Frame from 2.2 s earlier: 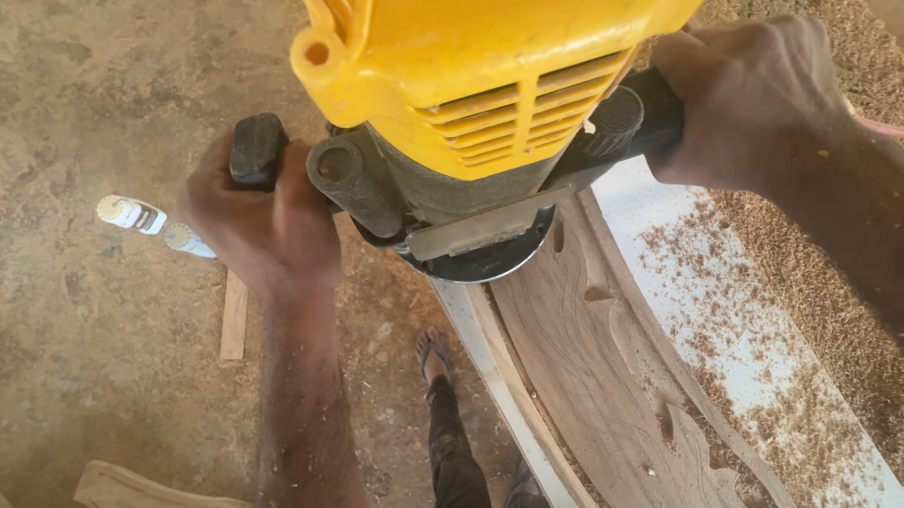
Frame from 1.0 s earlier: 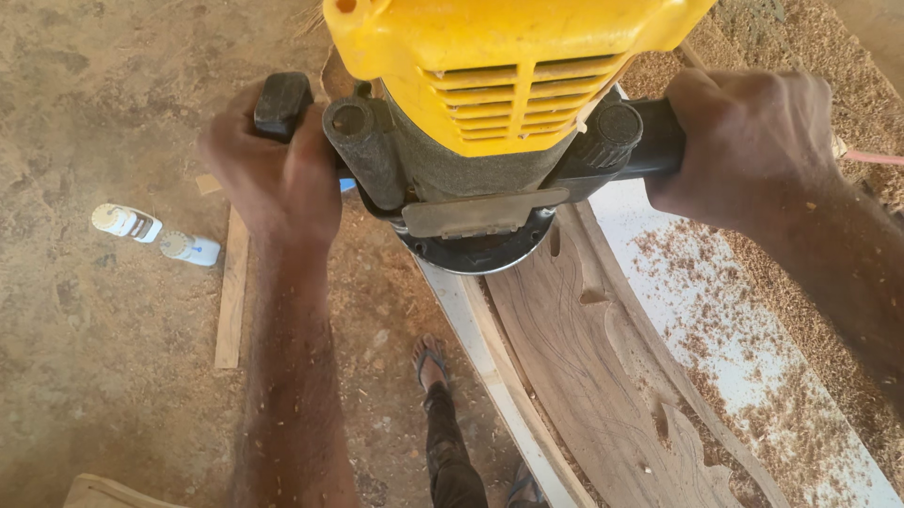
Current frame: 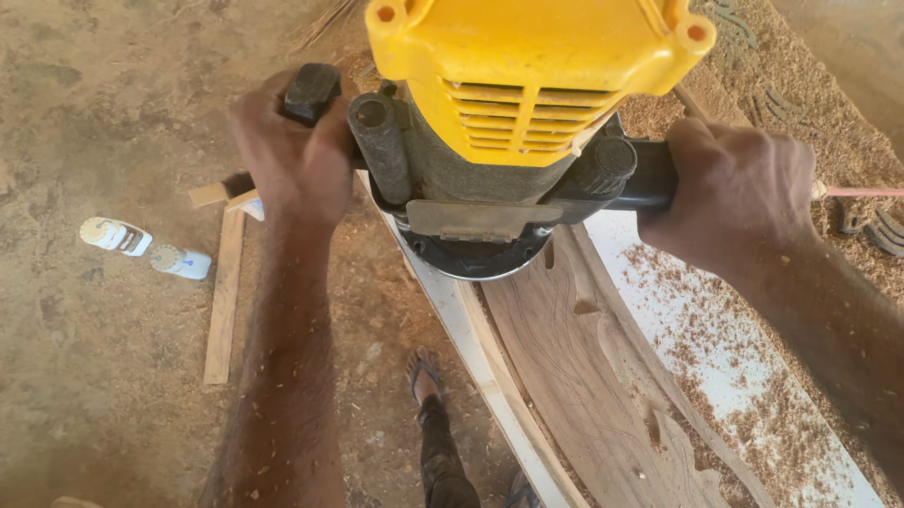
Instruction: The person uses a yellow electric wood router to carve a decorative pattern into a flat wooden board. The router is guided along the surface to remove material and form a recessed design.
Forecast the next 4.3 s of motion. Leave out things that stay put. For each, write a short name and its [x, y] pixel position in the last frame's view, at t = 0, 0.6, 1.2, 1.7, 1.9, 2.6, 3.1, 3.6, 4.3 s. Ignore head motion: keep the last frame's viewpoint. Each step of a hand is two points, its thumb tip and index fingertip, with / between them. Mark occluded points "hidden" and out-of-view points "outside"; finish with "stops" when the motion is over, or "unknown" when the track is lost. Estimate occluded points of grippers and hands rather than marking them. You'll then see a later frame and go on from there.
yellow and black electric wood router: [501, 124] [526, 115] [533, 101] [518, 85] [508, 77] [487, 65] [492, 51] [505, 44] [521, 37]
left hand: [333, 98]/[331, 84] [359, 96]/[357, 99] [373, 91]/[369, 100] [365, 66]/[309, 42] [354, 63]/[331, 47] [347, 42]/[305, 25] [356, 24]/[322, 15] [369, 6]/[351, 39] outside
right hand: [664, 181]/[686, 174] [675, 174]/[700, 172] [677, 173]/[705, 168] [670, 145]/[690, 137] [660, 132]/[690, 138] [650, 134]/[671, 119] [646, 125]/[673, 114] [655, 129]/[679, 116] [668, 149]/[695, 136]

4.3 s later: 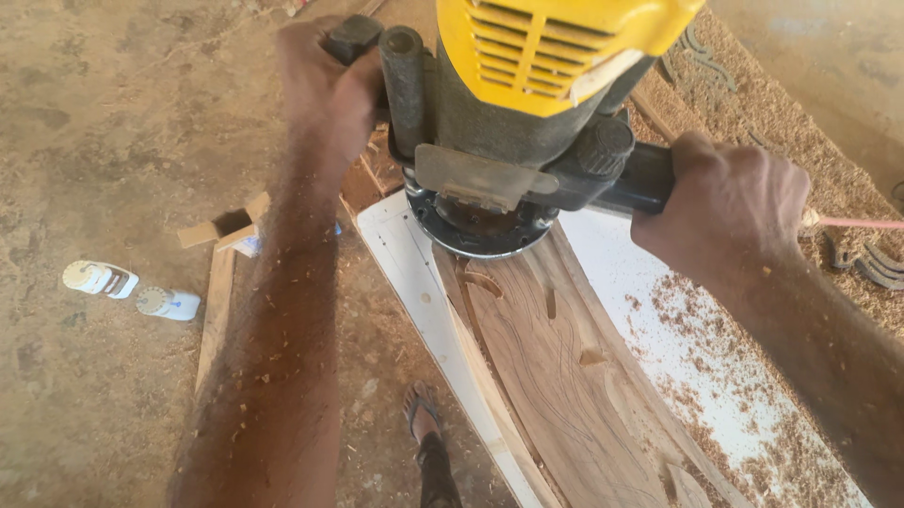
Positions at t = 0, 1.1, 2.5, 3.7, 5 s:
yellow and black electric wood router: [517, 96] [531, 111] [501, 165] [520, 140] [511, 136]
left hand: [390, 52]/[372, 53] [368, 83]/[356, 98] [336, 162]/[325, 168] [352, 130]/[343, 140] [334, 148]/[329, 167]
right hand: [664, 196]/[688, 184] [673, 181]/[696, 187] [646, 206]/[661, 185] [637, 198]/[664, 175] [626, 180]/[639, 154]

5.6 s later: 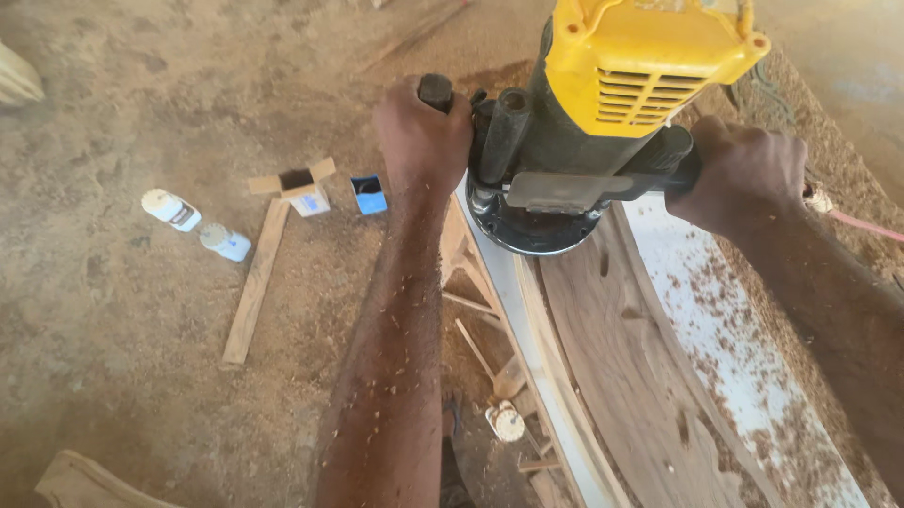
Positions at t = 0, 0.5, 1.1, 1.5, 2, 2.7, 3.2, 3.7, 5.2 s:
yellow and black electric wood router: [593, 110] [589, 132] [603, 112] [607, 92] [599, 79] [610, 77] [594, 89] [594, 135] [581, 177]
left hand: [454, 100]/[444, 113] [446, 117]/[440, 132] [467, 94]/[455, 98] [469, 70]/[460, 73] [463, 67]/[455, 70] [467, 65]/[454, 65] [448, 80]/[439, 88] [454, 117]/[442, 132] [434, 157]/[430, 169]
right hand: [680, 174]/[700, 170] [677, 194]/[701, 181] [687, 200]/[709, 180] [686, 164]/[716, 152] [676, 161]/[699, 136] [679, 160]/[707, 144] [671, 150]/[683, 130] [678, 189]/[687, 161] [674, 208]/[692, 207]

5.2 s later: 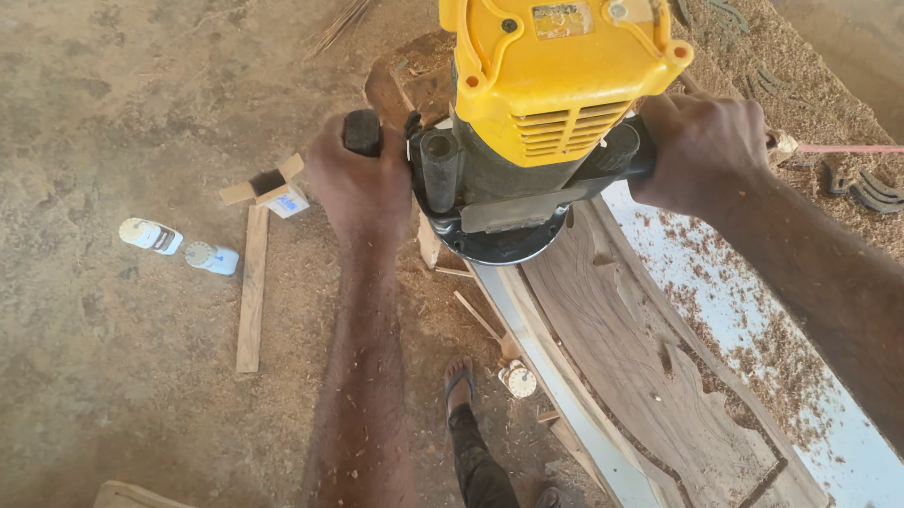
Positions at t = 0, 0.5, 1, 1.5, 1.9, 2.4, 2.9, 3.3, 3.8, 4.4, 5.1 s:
yellow and black electric wood router: [534, 124] [547, 120] [573, 138] [590, 144] [578, 156] [561, 169] [557, 177] [554, 167] [544, 126] [535, 96] [555, 109]
left hand: [381, 131]/[379, 144] [396, 111]/[388, 127] [431, 98]/[419, 103] [439, 94]/[423, 107] [418, 112]/[407, 128] [398, 139]/[391, 160] [386, 155]/[375, 155] [391, 156]/[387, 164] [399, 139]/[399, 160] [393, 103]/[389, 122] [413, 115]/[408, 140]
right hand: [635, 139]/[652, 134] [654, 156]/[674, 157] [684, 183]/[708, 201] [689, 188]/[726, 212] [659, 182]/[703, 186] [665, 177]/[678, 167] [667, 169]/[667, 155] [661, 194]/[664, 158] [644, 159]/[658, 139] [633, 143]/[646, 120] [648, 150]/[664, 127]

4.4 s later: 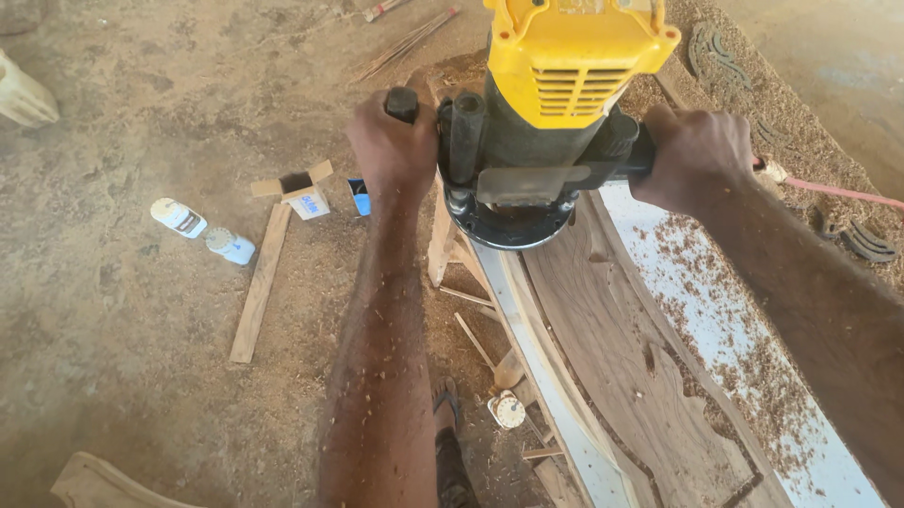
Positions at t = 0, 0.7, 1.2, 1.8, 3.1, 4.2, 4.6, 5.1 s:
yellow and black electric wood router: [548, 104] [565, 116] [551, 115] [548, 120] [540, 132] [550, 158] [554, 164] [560, 176]
left hand: [424, 89]/[418, 107] [439, 99]/[432, 120] [440, 87]/[428, 110] [439, 81]/[423, 102] [419, 116]/[410, 131] [429, 130]/[423, 148] [441, 127]/[432, 151] [467, 116]/[456, 135]
right hand: [634, 162]/[647, 143] [647, 170]/[663, 151] [639, 177]/[657, 159] [642, 185]/[662, 165] [635, 180]/[651, 163] [648, 207]/[668, 190] [654, 217]/[680, 209] [662, 232]/[692, 240]

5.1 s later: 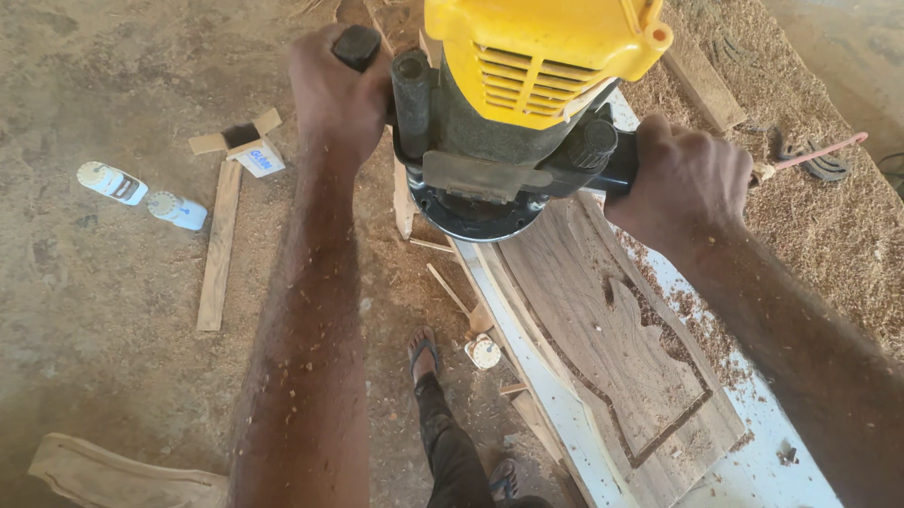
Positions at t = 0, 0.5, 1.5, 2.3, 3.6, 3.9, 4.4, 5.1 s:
yellow and black electric wood router: [511, 99] [519, 105] [525, 147] [526, 182] [572, 215] [578, 217] [594, 223] [575, 214]
left hand: [398, 26]/[387, 50] [408, 11]/[387, 18] [371, 118]/[368, 151] [372, 183]/[372, 211] [415, 205]/[413, 242] [417, 213]/[416, 241] [433, 220]/[431, 241] [414, 212]/[415, 245]
right hand: [621, 158]/[651, 164] [632, 165]/[659, 174] [633, 159]/[650, 140] [650, 183]/[641, 151] [678, 205]/[677, 180] [692, 215]/[686, 187] [703, 219]/[703, 188] [692, 214]/[689, 183]

